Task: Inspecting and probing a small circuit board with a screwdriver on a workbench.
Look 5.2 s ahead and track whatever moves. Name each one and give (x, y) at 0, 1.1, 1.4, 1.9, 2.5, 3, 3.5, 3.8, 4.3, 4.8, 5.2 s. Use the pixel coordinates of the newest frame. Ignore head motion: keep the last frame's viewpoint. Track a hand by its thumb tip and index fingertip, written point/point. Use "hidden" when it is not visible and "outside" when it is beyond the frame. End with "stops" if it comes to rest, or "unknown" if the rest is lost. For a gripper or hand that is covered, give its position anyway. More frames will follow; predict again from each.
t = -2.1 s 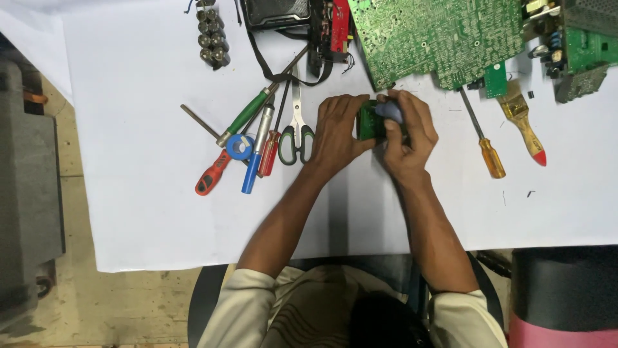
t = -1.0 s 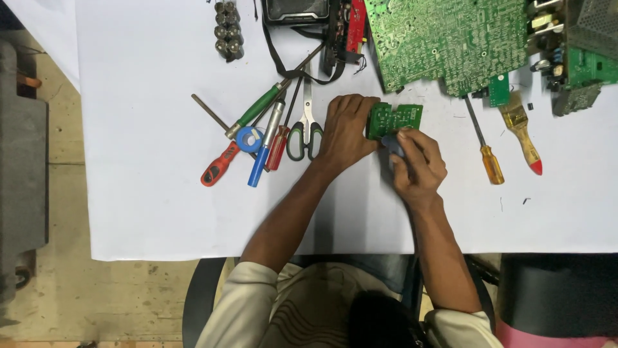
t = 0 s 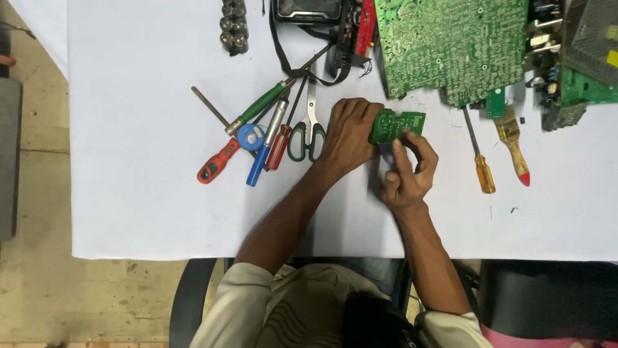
small green circuit board: (397, 126) (395, 127) (394, 128) (394, 127) (392, 128) (395, 126) (397, 126) (397, 126) (396, 128) (400, 130) (410, 124)
stubby blue screwdriver: hidden (393, 157) (391, 157) (393, 158) (396, 159) (392, 158) (395, 152) (396, 153) (390, 149) (438, 129) (438, 129)
left hand: (377, 125)/(383, 107) (368, 130)/(382, 107) (378, 129)/(380, 106) (370, 139)/(379, 107) (368, 134)/(378, 106) (372, 136)/(380, 107) (381, 137)/(382, 108) (378, 135)/(382, 107) (380, 136)/(381, 108) (401, 147)/(385, 108) (407, 148)/(392, 92)
right hand: (389, 178)/(394, 140) (372, 177)/(378, 143) (375, 159)/(374, 148) (393, 167)/(391, 141) (376, 161)/(377, 148) (384, 172)/(392, 137) (395, 164)/(400, 132) (395, 171)/(399, 137) (380, 155)/(396, 134) (447, 134)/(461, 111) (449, 134)/(457, 117)

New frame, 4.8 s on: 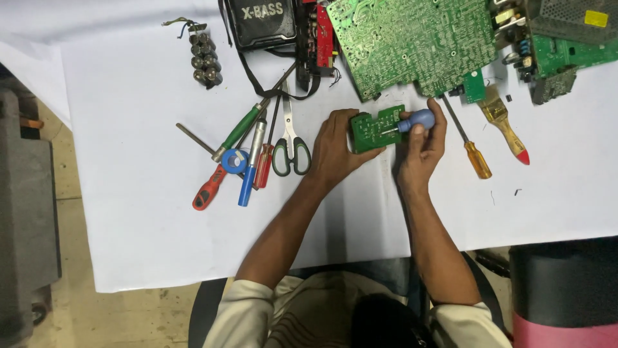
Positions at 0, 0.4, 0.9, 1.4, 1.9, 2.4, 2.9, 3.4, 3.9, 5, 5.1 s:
small green circuit board: (377, 130) (383, 123) (375, 123) (370, 124) (366, 124) (365, 123) (366, 123) (368, 126) (368, 124) (363, 119) (361, 117)
stubby blue screwdriver: (413, 123) (416, 122) (409, 132) (397, 112) (385, 111) (383, 107) (380, 106) (385, 112) (386, 110) (379, 105) (377, 105)
left hand: (382, 146)/(358, 111) (385, 146)/(360, 95) (369, 133)/(357, 104) (367, 135)/(356, 103) (366, 135)/(356, 103) (369, 135)/(358, 102) (366, 133)/(354, 102) (371, 137)/(359, 104) (371, 138)/(357, 102) (367, 137)/(349, 98) (363, 135)/(344, 97)
right hand: (422, 126)/(434, 101) (427, 125)/(434, 106) (405, 139)/(432, 119) (393, 119)/(419, 100) (385, 117)/(397, 94) (382, 115)/(398, 89) (393, 117)/(396, 84) (386, 119)/(399, 97) (393, 122)/(402, 90) (384, 120)/(397, 86) (380, 117)/(393, 86)

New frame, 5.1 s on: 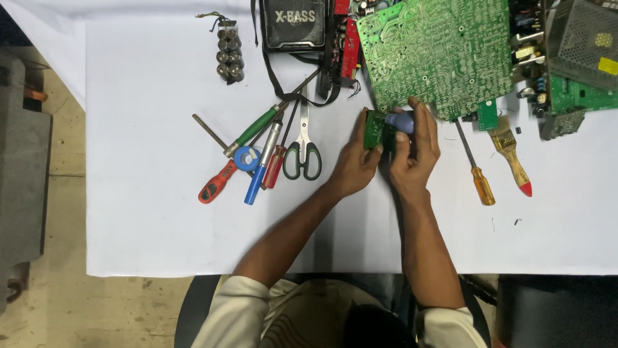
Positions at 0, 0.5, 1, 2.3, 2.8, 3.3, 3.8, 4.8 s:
stubby blue screwdriver: (399, 121) (402, 119) (398, 119) (377, 150) (374, 153) (380, 158) (381, 159) (371, 155)
right hand: (400, 134)/(417, 105) (403, 127)/(421, 103) (399, 128)/(418, 100) (386, 166)/(387, 144) (379, 171)/(381, 150) (364, 169)/(369, 155) (365, 172)/(367, 153) (374, 174)/(375, 144)

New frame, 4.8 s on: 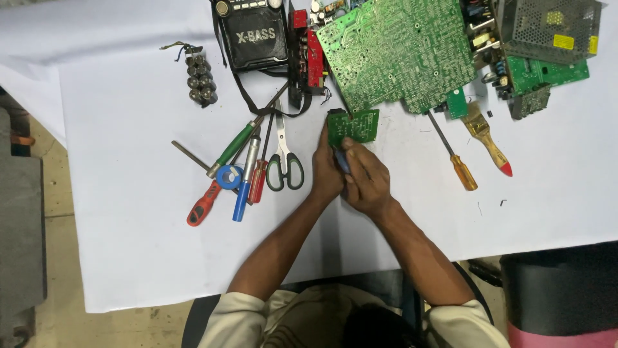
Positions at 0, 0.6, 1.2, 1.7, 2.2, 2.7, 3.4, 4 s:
stubby blue screwdriver: (342, 159) (344, 160) (346, 160) (344, 155) (421, 131) (411, 126) (409, 123) (399, 120)
left hand: (358, 156)/(330, 118) (349, 149)/(333, 122) (347, 149)/(333, 122) (347, 151)/(332, 122) (346, 144)/(332, 117) (347, 143)/(332, 115) stops
right hand: (347, 177)/(344, 148) (338, 173)/(332, 152) (329, 173)/(328, 156) (334, 166)/(329, 152) (421, 136)/(447, 117) (409, 131)/(435, 113) (418, 135)/(437, 100) (409, 127)/(418, 94)

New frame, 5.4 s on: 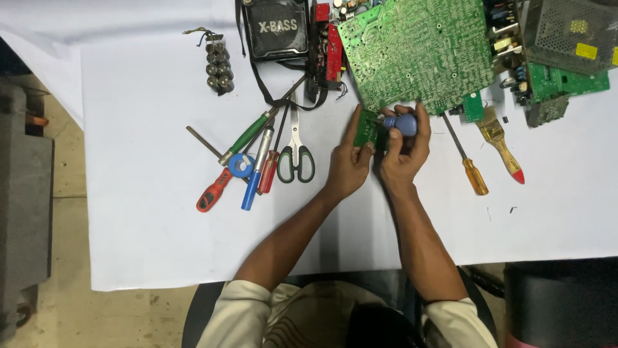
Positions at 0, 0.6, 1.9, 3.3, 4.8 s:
stubby blue screwdriver: (400, 124) (395, 123) (388, 120) (379, 141) (369, 147)
right hand: (395, 131)/(421, 104) (390, 132)/(412, 106) (394, 130)/(408, 98) (379, 147)/(391, 123) (370, 165)/(376, 132)

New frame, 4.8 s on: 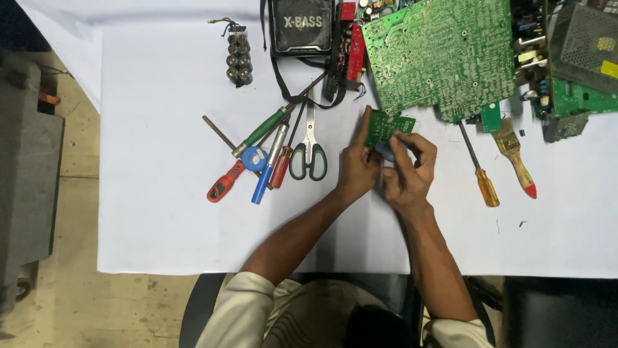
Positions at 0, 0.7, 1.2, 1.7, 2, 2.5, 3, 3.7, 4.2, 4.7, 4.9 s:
stubby blue screwdriver: (384, 151) (377, 157) (379, 153) (378, 154) (418, 143) (411, 129) (406, 125) (400, 131) (400, 124) (402, 125) (399, 129)
right hand: (385, 169)/(393, 137) (375, 176)/(378, 146) (380, 166)/(382, 146) (371, 163)/(373, 150) (418, 155)/(442, 130) (410, 137)/(432, 114) (410, 140)/(431, 108) (394, 133)/(409, 114) (407, 141)/(420, 104) (409, 139)/(426, 103) (391, 135)/(411, 110)

